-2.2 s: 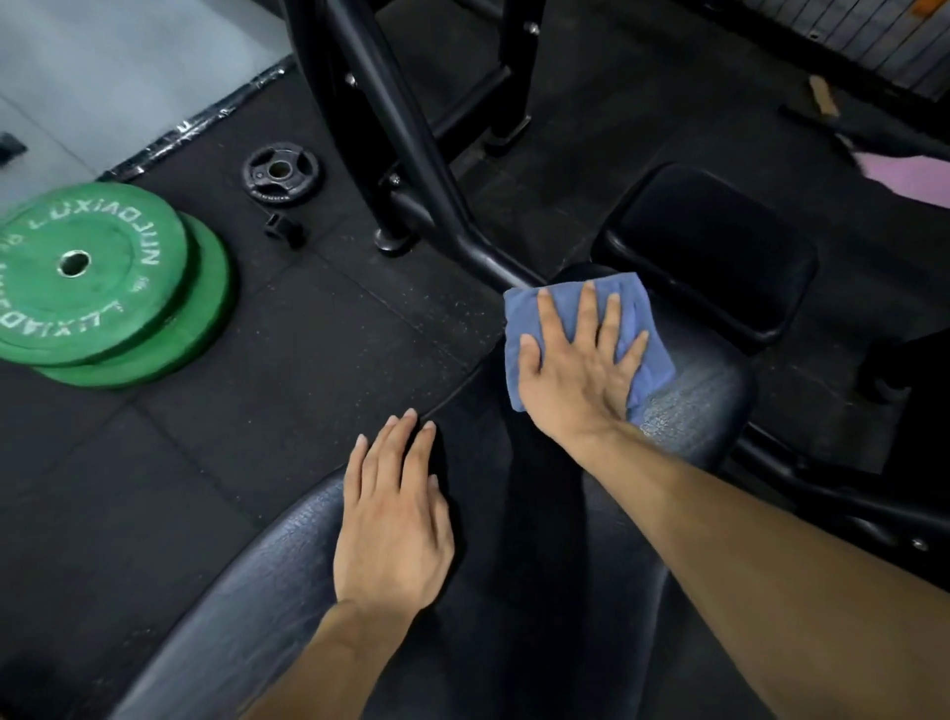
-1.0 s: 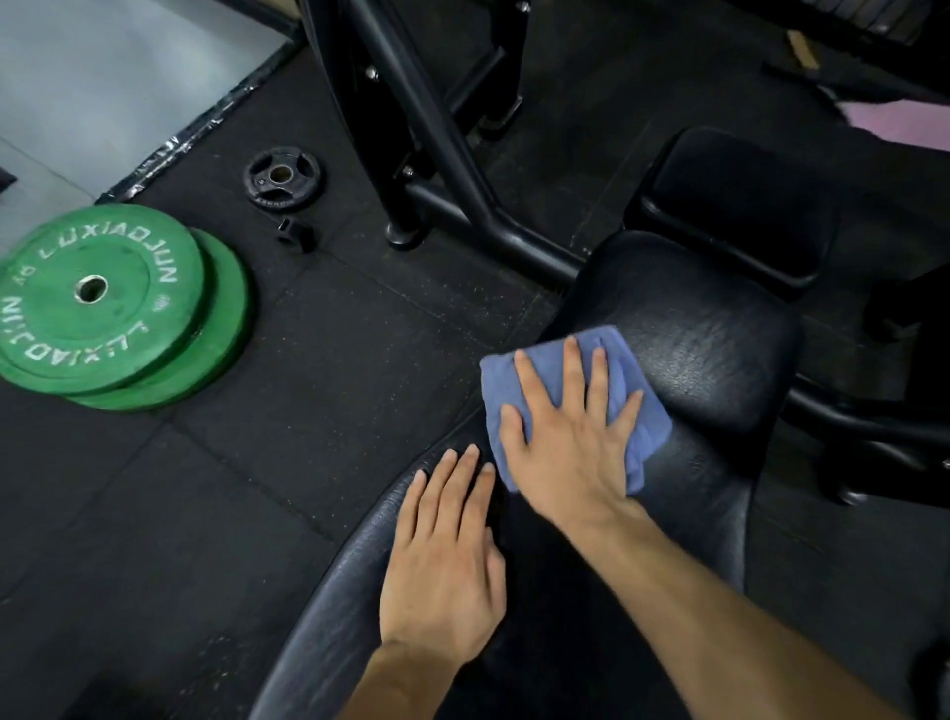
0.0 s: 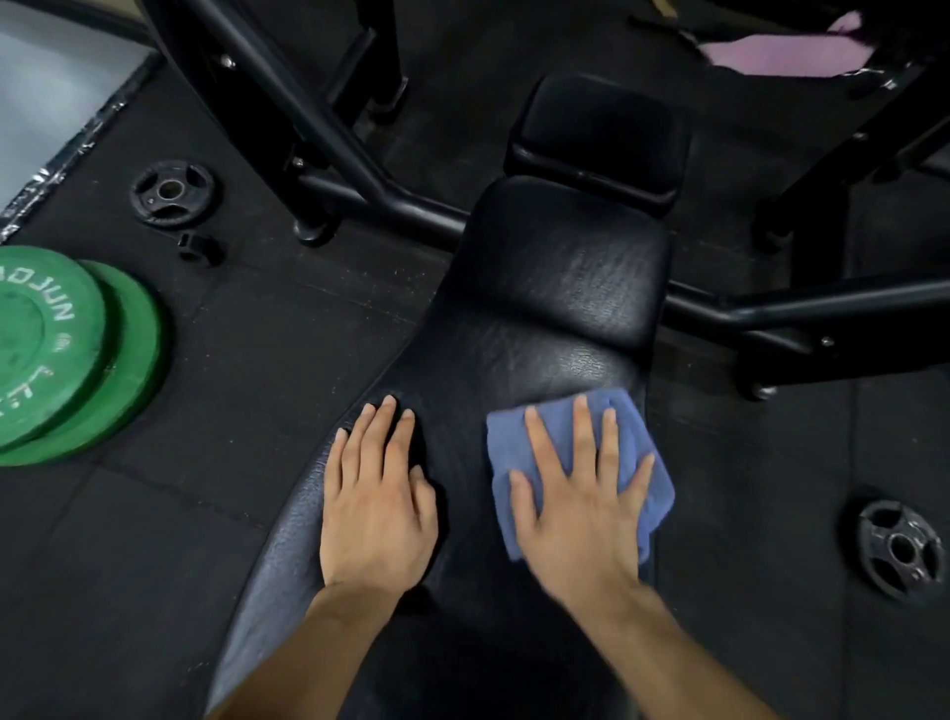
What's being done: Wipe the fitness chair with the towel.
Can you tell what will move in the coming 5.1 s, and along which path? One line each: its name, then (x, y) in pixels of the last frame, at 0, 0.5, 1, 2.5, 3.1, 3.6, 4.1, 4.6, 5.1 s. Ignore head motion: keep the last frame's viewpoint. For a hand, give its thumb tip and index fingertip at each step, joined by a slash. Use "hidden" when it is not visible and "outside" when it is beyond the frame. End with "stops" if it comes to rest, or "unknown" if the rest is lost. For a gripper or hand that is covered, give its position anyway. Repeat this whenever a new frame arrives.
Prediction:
blue towel: (579, 475) (594, 407) (578, 677) (459, 429) (462, 553) (464, 676) (354, 461) outside (307, 608)
left hand: (411, 469)/(399, 419) (422, 467)/(401, 418) (412, 592)/(400, 530) (392, 621)/(383, 550) (355, 657)/(346, 594) (325, 689)/(309, 619) (328, 692)/(311, 618) outside outside
right hand: (521, 474)/(541, 417) (544, 406)/(568, 351) (522, 699)/(545, 610) (406, 457)/(412, 393) unknown

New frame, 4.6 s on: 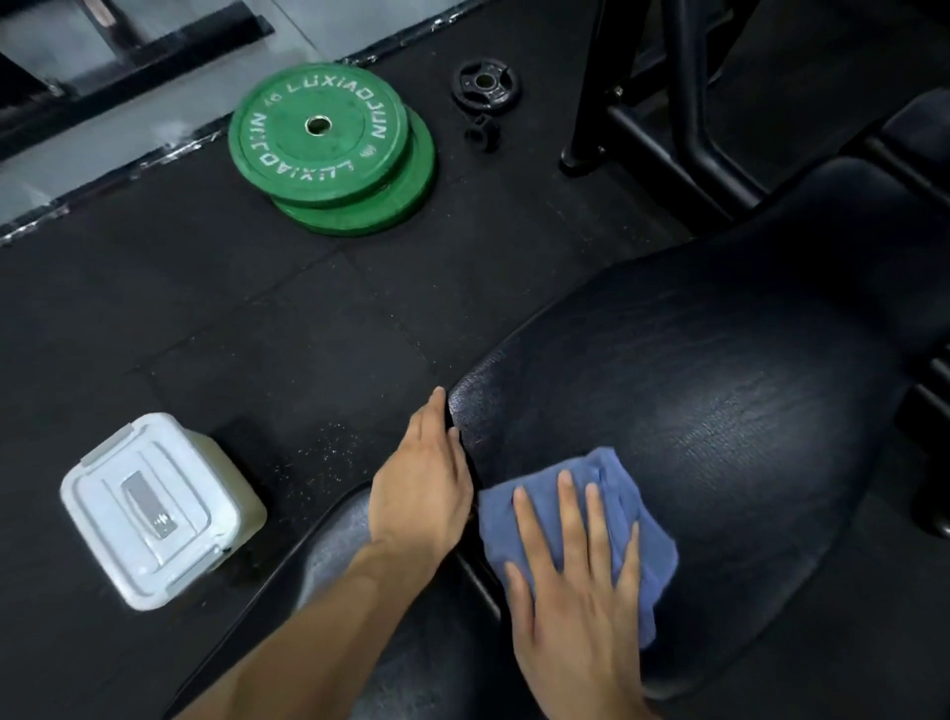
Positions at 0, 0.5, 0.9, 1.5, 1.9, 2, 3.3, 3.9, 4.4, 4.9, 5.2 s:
blue towel: (579, 543) (554, 370) (526, 352) (476, 435) (514, 503) (552, 542) (742, 641) (860, 502) (891, 412) outside outside
left hand: (452, 427)/(434, 386) (449, 424)/(434, 382) (417, 421)/(419, 387) (448, 469)/(434, 425) (488, 546)/(493, 512) (529, 588)/(535, 550) (714, 663)/(763, 633) (886, 499)/(930, 475) (918, 408)/(939, 389) outside outside
right hand: (522, 565)/(534, 491) (507, 360)/(520, 316) (472, 356)/(483, 346) (474, 485)/(491, 412) (516, 564)/(526, 510) (554, 605)/(571, 562) (754, 661)/(761, 619) (870, 502)/(832, 476) (881, 415)/(850, 413) outside/(928, 332) outside

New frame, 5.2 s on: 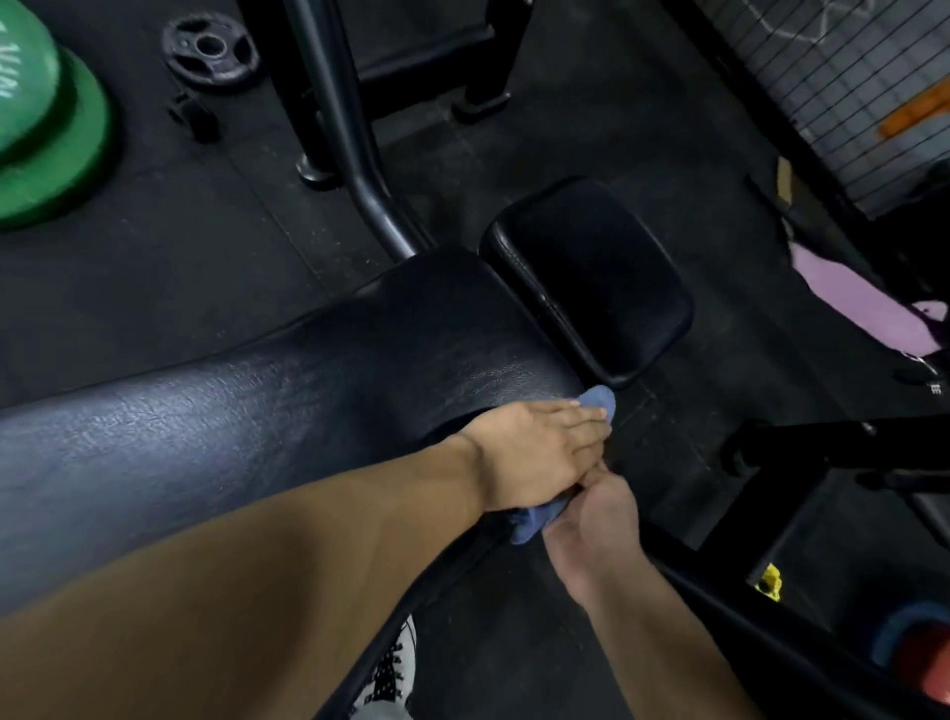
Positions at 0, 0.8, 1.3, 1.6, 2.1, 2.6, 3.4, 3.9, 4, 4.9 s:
blue towel: (564, 460) (560, 364) (501, 274) (478, 242) (429, 265) (391, 283) (188, 373) (10, 428) outside outside
left hand: (569, 456)/(609, 429) (557, 405)/(576, 340) (481, 306)/(498, 243) (454, 261)/(454, 214) (426, 242)/(403, 256) (374, 267)/(356, 296) (137, 353)/(135, 381) outside outside outside
right hand: (580, 462)/(567, 430) (540, 430)/(577, 365) (484, 326)/(505, 260) (459, 280)/(461, 222) (435, 251)/(434, 253) (393, 241)/(393, 266) (198, 330)/(217, 357) (11, 371)/(49, 376) outside outside

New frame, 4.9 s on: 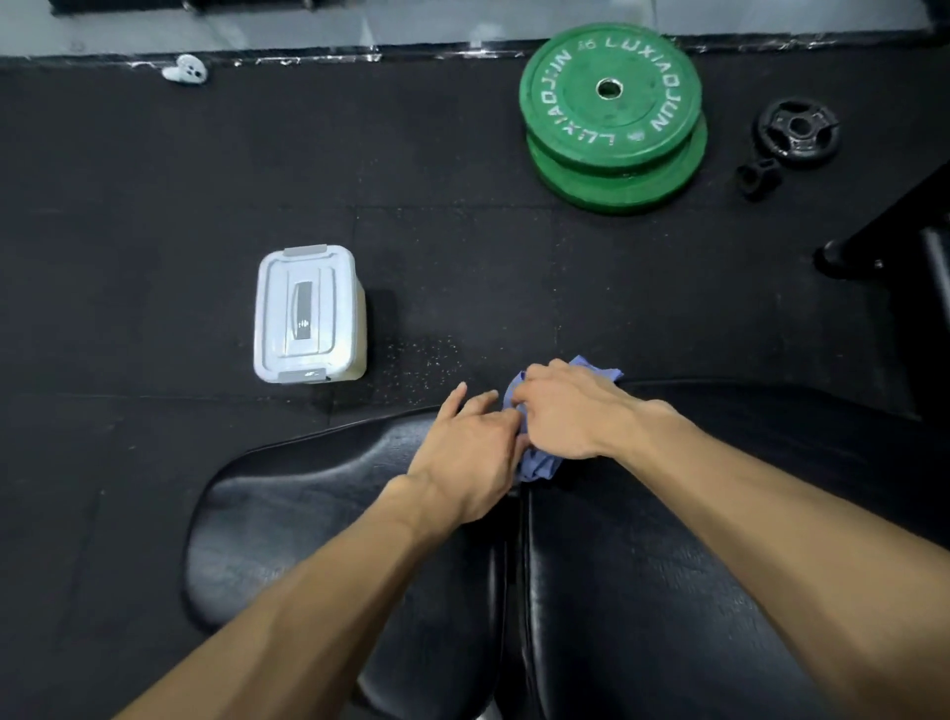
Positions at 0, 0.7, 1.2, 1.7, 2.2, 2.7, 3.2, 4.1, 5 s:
blue towel: (552, 416) (448, 477) (428, 518) (409, 545) (410, 537) (461, 458) (378, 649) (439, 645) (337, 593)
left hand: (522, 430)/(517, 426) (398, 511)/(428, 461) (355, 548)/(383, 499) (332, 497)/(368, 453) (335, 476)/(370, 437) (339, 470)/(374, 433) (341, 475)/(373, 433) (344, 475)/(374, 435) (340, 459)/(377, 433)
right hand: (533, 412)/(522, 419) (462, 503)/(465, 451) (410, 573)/(446, 517) (382, 539)/(429, 505) (366, 511)/(423, 480) (415, 423)/(465, 395) (331, 611)/(399, 595) (420, 595)/(489, 618) (313, 542)/(374, 544)

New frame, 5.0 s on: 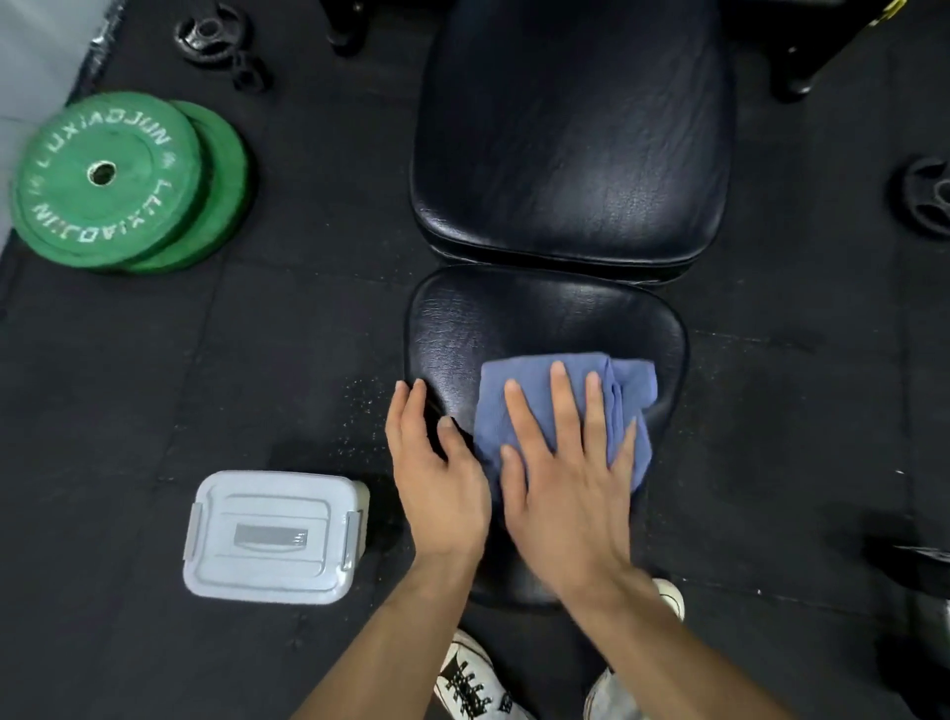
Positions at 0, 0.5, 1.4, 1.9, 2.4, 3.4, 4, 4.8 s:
blue towel: (566, 425) (465, 354) (449, 368) (436, 300) (427, 340) (433, 521) (433, 556) (478, 597)
left hand: (437, 418)/(416, 380) (378, 425)/(395, 391) (372, 373)/(361, 358) (394, 297)/(388, 276) (376, 356)/(398, 366) (391, 588)/(408, 568) (412, 487)/(435, 517) (432, 559)/(453, 560)
right hand: (516, 451)/(524, 387) (424, 407)/(409, 351) (413, 411)/(395, 361) (409, 278)/(417, 277) (378, 338)/(400, 344) (419, 613)/(397, 576) (484, 563)/(412, 597) (546, 633)/(514, 614)

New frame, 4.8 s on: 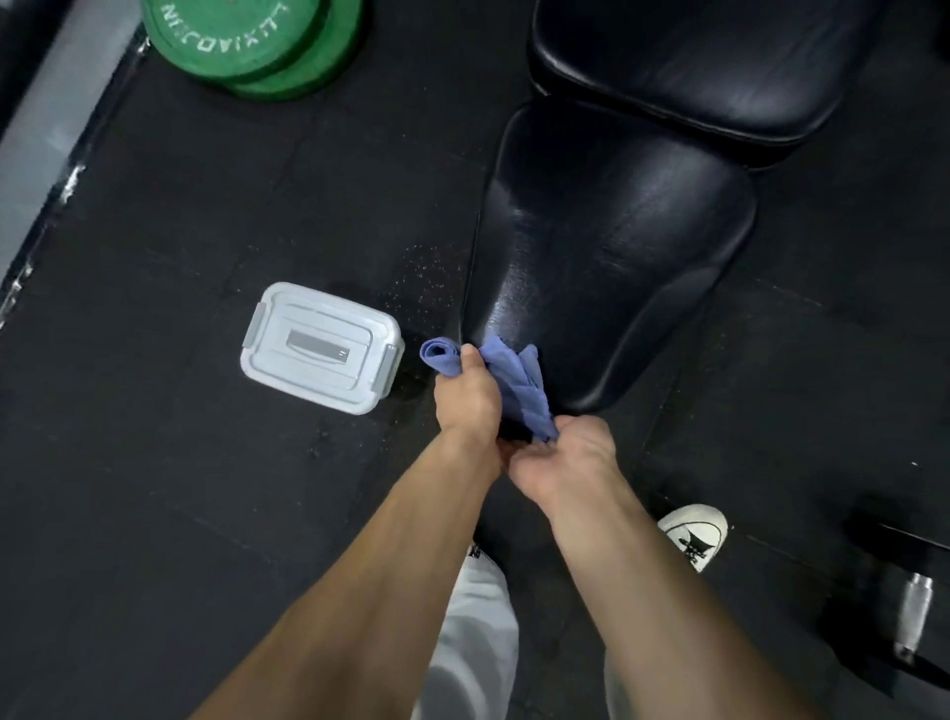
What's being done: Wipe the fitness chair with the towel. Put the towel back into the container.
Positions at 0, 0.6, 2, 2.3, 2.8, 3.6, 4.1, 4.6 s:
blue towel: (502, 383) (574, 403) (758, 178) (760, 185) (841, 89) (448, 423) (243, 314) (267, 326)
left hand: (472, 341)/(485, 359) (532, 394)/(567, 377) (758, 185)/(748, 176) (796, 194)/(778, 185) (889, 141)/(818, 119) (398, 431)/(386, 405) (159, 284)/(169, 331) (242, 306)/(237, 304)
right hand: (551, 424)/(531, 396) (638, 404)/(605, 400) (791, 131)/(790, 128) (785, 162)/(764, 163) outside/(801, 51) (469, 367)/(468, 369) (305, 266)/(289, 266) (293, 316)/(298, 318)

